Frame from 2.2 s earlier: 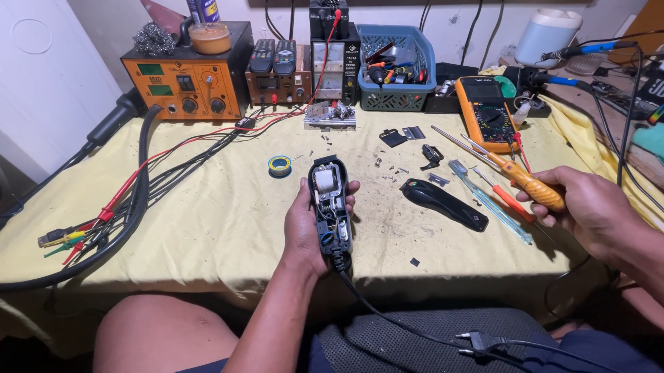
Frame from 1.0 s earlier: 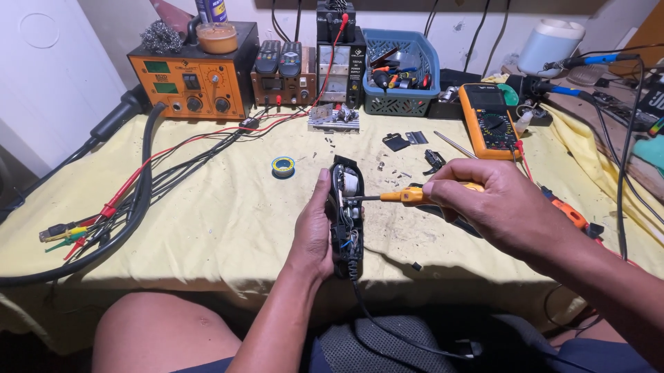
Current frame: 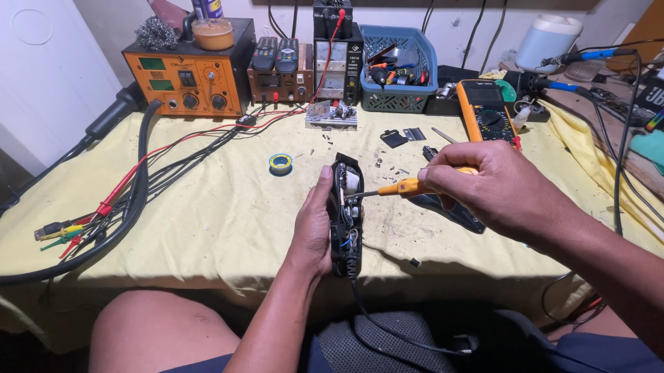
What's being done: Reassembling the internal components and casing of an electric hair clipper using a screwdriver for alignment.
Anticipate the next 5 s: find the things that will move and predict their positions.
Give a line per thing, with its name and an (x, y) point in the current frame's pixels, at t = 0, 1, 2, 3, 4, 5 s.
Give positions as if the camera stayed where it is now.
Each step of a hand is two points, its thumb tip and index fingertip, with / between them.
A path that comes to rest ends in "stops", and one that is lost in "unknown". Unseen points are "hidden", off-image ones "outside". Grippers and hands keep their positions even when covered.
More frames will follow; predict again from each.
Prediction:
yellow-handled screwdriver: (410, 186) (409, 184) (410, 185) (412, 179) (411, 169) (392, 165)
left hand: (327, 166)/(342, 182) (326, 167)/(342, 184) (331, 167)/(334, 189) (330, 166)/(341, 187) (322, 169)/(358, 182) (331, 167)/(337, 189)
right hand: (424, 173)/(423, 201) (421, 174)/(422, 195) (407, 169)/(410, 203) (411, 198)/(399, 164) (410, 178)/(421, 189) (377, 197)/(365, 182)

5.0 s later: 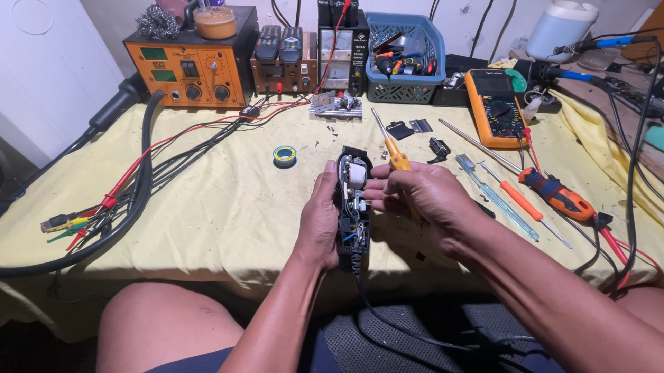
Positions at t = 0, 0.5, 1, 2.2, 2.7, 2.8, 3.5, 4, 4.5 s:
yellow-handled screwdriver: (398, 160) (406, 162) (421, 165) (432, 152) (435, 146) (427, 154) (398, 157) (397, 155) (408, 159)
left hand: (336, 161)/(342, 184) (338, 164)/(348, 184) (343, 159)/(348, 181) (356, 166)/(367, 185) (342, 166)/(364, 183) (343, 167)/(365, 186) (348, 166)/(356, 183) (344, 167)/(359, 175) (346, 165)/(373, 171)
right hand: (383, 193)/(370, 177) (391, 178)/(386, 181) (424, 163)/(409, 165) (435, 170)/(413, 155) (433, 168)/(421, 153) (413, 182)/(407, 170) (373, 180)/(376, 177) (378, 182)/(372, 175) (388, 189)/(373, 176)

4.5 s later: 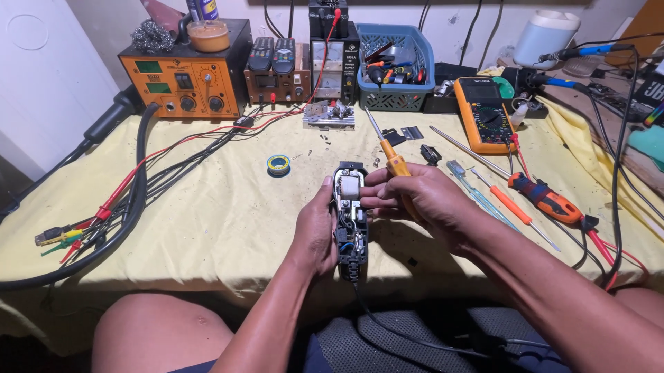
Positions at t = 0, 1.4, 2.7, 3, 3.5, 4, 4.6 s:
open black corded hair clipper: (351, 218) (363, 224) (371, 224) (372, 209) (361, 212) (364, 211) (354, 198)
yellow-handled screwdriver: (397, 166) (413, 173) (406, 183) (406, 181) (437, 176) (425, 167) (413, 157)
left hand: (338, 172)/(365, 177) (381, 191)/(372, 204) (392, 201)/(368, 202) (384, 199)/(364, 200) (365, 208)/(346, 192) (368, 206)/(352, 201) (355, 202)/(343, 195)
right hand: (378, 195)/(365, 183) (390, 193)/(395, 194) (387, 202)/(404, 205) (389, 200)/(402, 204) (428, 171)/(426, 189) (425, 176)/(432, 167) (423, 143)/(435, 140)

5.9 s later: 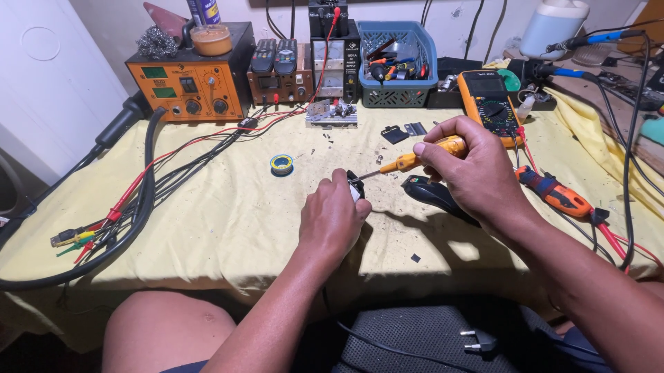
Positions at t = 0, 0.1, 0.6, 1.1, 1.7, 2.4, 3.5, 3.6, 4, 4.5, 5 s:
open black corded hair clipper: (356, 195) (357, 195) (357, 195) (357, 194) (357, 194) (356, 195) (330, 208) (327, 206) (326, 203) (330, 205) (332, 206)
yellow-handled screwdriver: (409, 161) (410, 161) (404, 163) (407, 168) (406, 167) (408, 165) (434, 165) (432, 171) (414, 175) (391, 171) (392, 174)
left hand: (354, 206)/(343, 189) (354, 205)/(343, 189) (354, 204)/(344, 188) (354, 206)/(344, 190) (355, 206)/(343, 191) (353, 208)/(343, 189) (309, 172)/(336, 175) (304, 174)/(330, 170) (299, 165)/(322, 169) (300, 164)/(322, 166) (304, 164)/(326, 171)
right hand: (419, 152)/(424, 143) (419, 152)/(424, 142) (416, 154)/(418, 148) (427, 140)/(427, 165) (426, 161)/(425, 163) (420, 152)/(423, 167) (452, 158)/(449, 169) (445, 171)/(439, 175) (424, 184)/(421, 173) (411, 173)/(403, 155) (411, 178)/(403, 159)

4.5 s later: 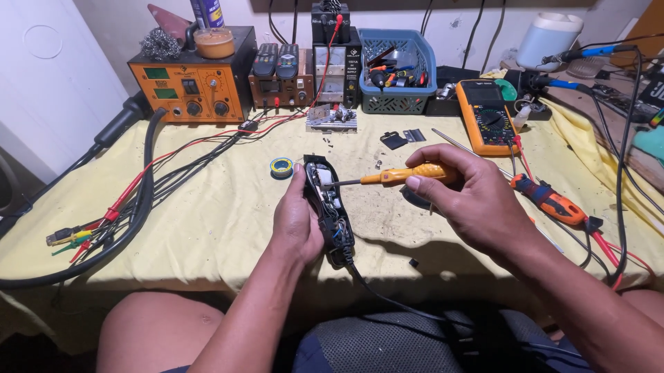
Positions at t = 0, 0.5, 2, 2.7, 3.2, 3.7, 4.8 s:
open black corded hair clipper: (330, 209) (332, 211) (336, 211) (333, 212) (339, 211) (341, 215) (343, 225)
yellow-handled screwdriver: (392, 177) (393, 180) (391, 174) (417, 144) (367, 156) (366, 149) (419, 162)
left hand: (301, 169)/(323, 171) (305, 168)/(327, 176) (313, 170)/(332, 173) (295, 167)/(327, 169) (307, 175)/(339, 175) (312, 174)/(339, 176) (344, 183)/(340, 189)
right hand: (412, 180)/(405, 162) (412, 184)/(404, 165) (412, 158)/(412, 166) (418, 181)/(413, 169) (353, 195)/(338, 177) (357, 191)/(340, 178) (436, 167)/(437, 162)

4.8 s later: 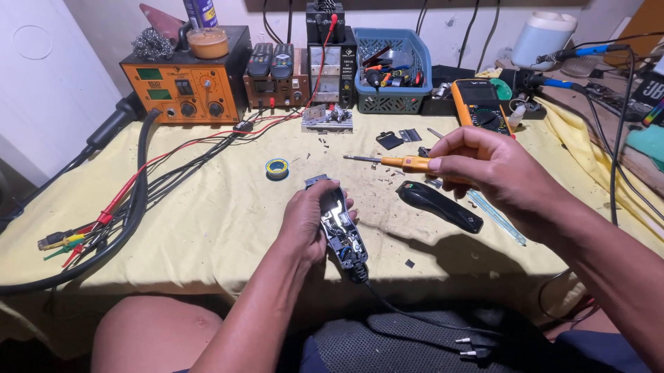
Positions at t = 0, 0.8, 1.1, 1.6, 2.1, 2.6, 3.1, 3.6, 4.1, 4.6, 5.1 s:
yellow-handled screwdriver: (413, 163) (376, 182) (379, 181) (381, 181) (387, 165) (393, 174) (443, 158) (425, 180) (403, 201) (401, 174) (391, 180)
left hand: (339, 184)/(335, 190) (335, 184)/(328, 189) (336, 180)/(327, 188) (308, 176)/(320, 183) (313, 171)/(325, 180) (306, 169)/(323, 178) (291, 176)/(328, 180) (296, 178)/(333, 182) (301, 178)/(333, 184) (308, 182)/(326, 187) (308, 180)/(329, 187)
right hand: (430, 168)/(431, 162) (382, 170)/(392, 164) (385, 168)/(393, 163) (390, 166)/(399, 162) (398, 147)/(406, 145) (407, 153)/(416, 153) (458, 155)/(457, 158) (441, 179)/(443, 178) (411, 205)/(409, 194) (420, 150)/(429, 153) (408, 157)/(417, 162)

